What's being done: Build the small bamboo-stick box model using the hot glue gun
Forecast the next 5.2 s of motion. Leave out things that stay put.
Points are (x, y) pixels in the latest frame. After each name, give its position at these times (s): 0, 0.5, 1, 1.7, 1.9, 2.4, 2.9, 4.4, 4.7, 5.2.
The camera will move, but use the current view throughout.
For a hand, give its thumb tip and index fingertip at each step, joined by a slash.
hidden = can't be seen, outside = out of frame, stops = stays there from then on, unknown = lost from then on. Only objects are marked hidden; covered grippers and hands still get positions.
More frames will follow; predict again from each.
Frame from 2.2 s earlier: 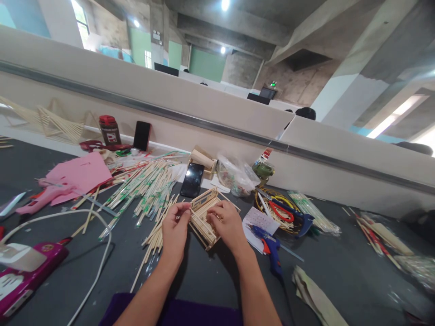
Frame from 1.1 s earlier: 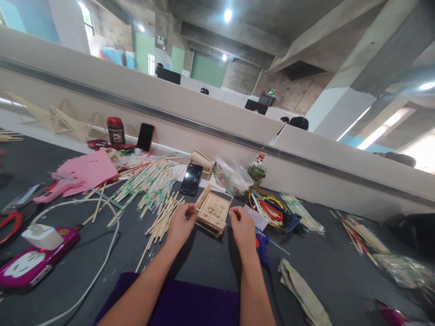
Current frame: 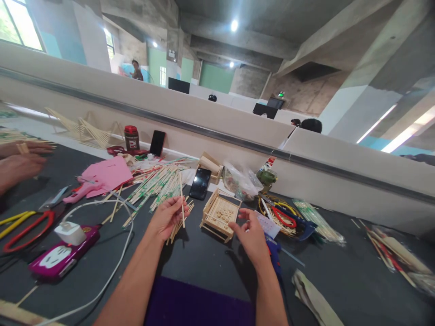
right hand: (232, 223)/(239, 212) (228, 221)/(225, 221) (197, 232)/(196, 239) (193, 241)/(192, 246) (193, 245)/(189, 242) (192, 247)/(188, 244) (191, 248)/(187, 245) (231, 216)/(229, 218) (228, 217)/(222, 222) (229, 218)/(229, 223)

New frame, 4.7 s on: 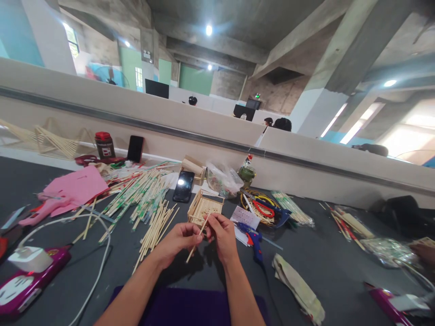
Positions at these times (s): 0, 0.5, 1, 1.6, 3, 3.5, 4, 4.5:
bamboo stick: (198, 238) (198, 238) (198, 237) (197, 237) (185, 214) (191, 223) (202, 227) (200, 228)
left hand: (204, 238)/(201, 240) (205, 239)/(199, 239) (205, 239)/(198, 240) (206, 234)/(197, 237) (189, 213)/(187, 212) (197, 221)/(193, 222) (191, 218)/(190, 216) (191, 218)/(191, 214)
right hand: (209, 216)/(205, 221) (211, 217)/(212, 221) (211, 217)/(210, 221) (215, 219)/(218, 228) (233, 163)/(233, 163) (208, 228)/(207, 226) (218, 231)/(218, 234) (212, 235)/(211, 244)

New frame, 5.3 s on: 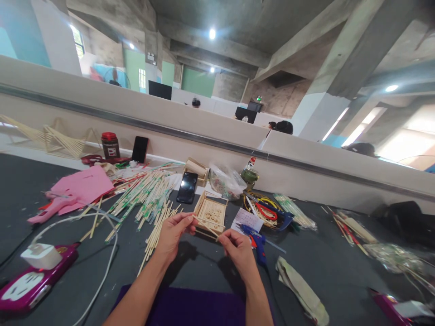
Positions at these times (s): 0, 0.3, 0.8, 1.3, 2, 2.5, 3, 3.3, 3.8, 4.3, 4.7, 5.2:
bamboo stick: (207, 226) (206, 227) (207, 227) (206, 227) (204, 229) (203, 231) (204, 233) (204, 234) (211, 233) (219, 231) (222, 238) (224, 242)
left hand: (194, 217)/(195, 215) (193, 217)/(193, 216) (194, 216)/(195, 215) (192, 215)/(193, 215) (191, 214)/(191, 214) (191, 215)/(191, 218) (193, 217)/(192, 219) (193, 217)/(191, 220) (196, 217)/(194, 214) (204, 236)/(209, 237) (212, 238)/(210, 246) (206, 223)/(206, 229)
right hand: (220, 236)/(220, 244) (219, 237)/(220, 246) (218, 236)/(218, 245) (218, 236)/(219, 246) (215, 236)/(216, 247) (215, 238)/(215, 252) (217, 241)/(218, 254) (215, 243)/(217, 255) (220, 236)/(218, 248) (240, 224)/(236, 224) (248, 225)/(244, 229) (243, 225)/(239, 230)

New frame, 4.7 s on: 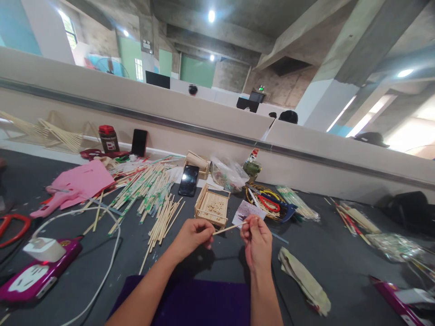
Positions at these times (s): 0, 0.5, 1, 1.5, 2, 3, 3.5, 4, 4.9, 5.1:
bamboo stick: (225, 230) (227, 234) (210, 220) (194, 222) (193, 203) (213, 211) (219, 214) (222, 216) (197, 197) (199, 198)
left hand: (214, 230)/(212, 238) (208, 216)/(209, 222) (212, 220)/(213, 226) (201, 211)/(201, 206) (194, 205)/(193, 203) (204, 215)/(204, 216) (207, 222)/(210, 222) (212, 223)/(212, 231) (194, 205)/(195, 207) (195, 207)/(195, 205)
right hand: (251, 217)/(246, 222) (246, 218)/(242, 223) (215, 221)/(215, 207) (239, 184)/(238, 186) (243, 160)/(242, 162) (230, 207)/(228, 205) (234, 207)/(232, 207) (234, 208)/(233, 209) (241, 161)/(243, 161) (243, 161)/(244, 164)

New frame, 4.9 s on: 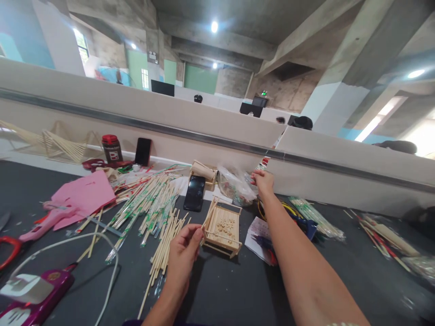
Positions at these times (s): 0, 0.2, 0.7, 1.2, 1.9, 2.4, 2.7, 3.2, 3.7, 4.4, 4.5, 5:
bamboo stick: (207, 217) (209, 219) (223, 238) (225, 242) (228, 242) (234, 243) (230, 241) stops
left hand: (204, 230)/(204, 229) (205, 231)/(205, 227) (211, 238)/(207, 233) (207, 240)/(201, 228) (211, 239)/(208, 235) (211, 236)/(208, 234) (212, 237)/(208, 235) (211, 238)/(209, 236) (210, 239)/(208, 237) (213, 241)/(209, 238) stops
right hand: (253, 172)/(255, 171) (256, 172)/(256, 175) (241, 238)/(236, 236) (248, 246)/(243, 245) (247, 243)/(246, 242) (256, 243)/(257, 237) (252, 241)/(255, 238) (249, 241)/(248, 241) stops

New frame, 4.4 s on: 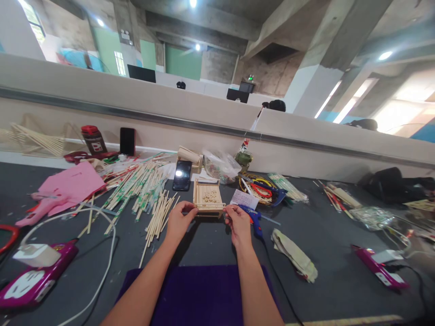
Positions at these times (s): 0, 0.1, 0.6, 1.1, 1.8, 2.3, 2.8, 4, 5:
left hand: (197, 210)/(195, 209) (197, 209)/(195, 209) (198, 209)/(195, 209) (200, 209)/(196, 209) (200, 211)/(195, 211) (200, 210)/(195, 210) (198, 209)/(191, 205) (204, 203)/(208, 196) (197, 209)/(205, 202)

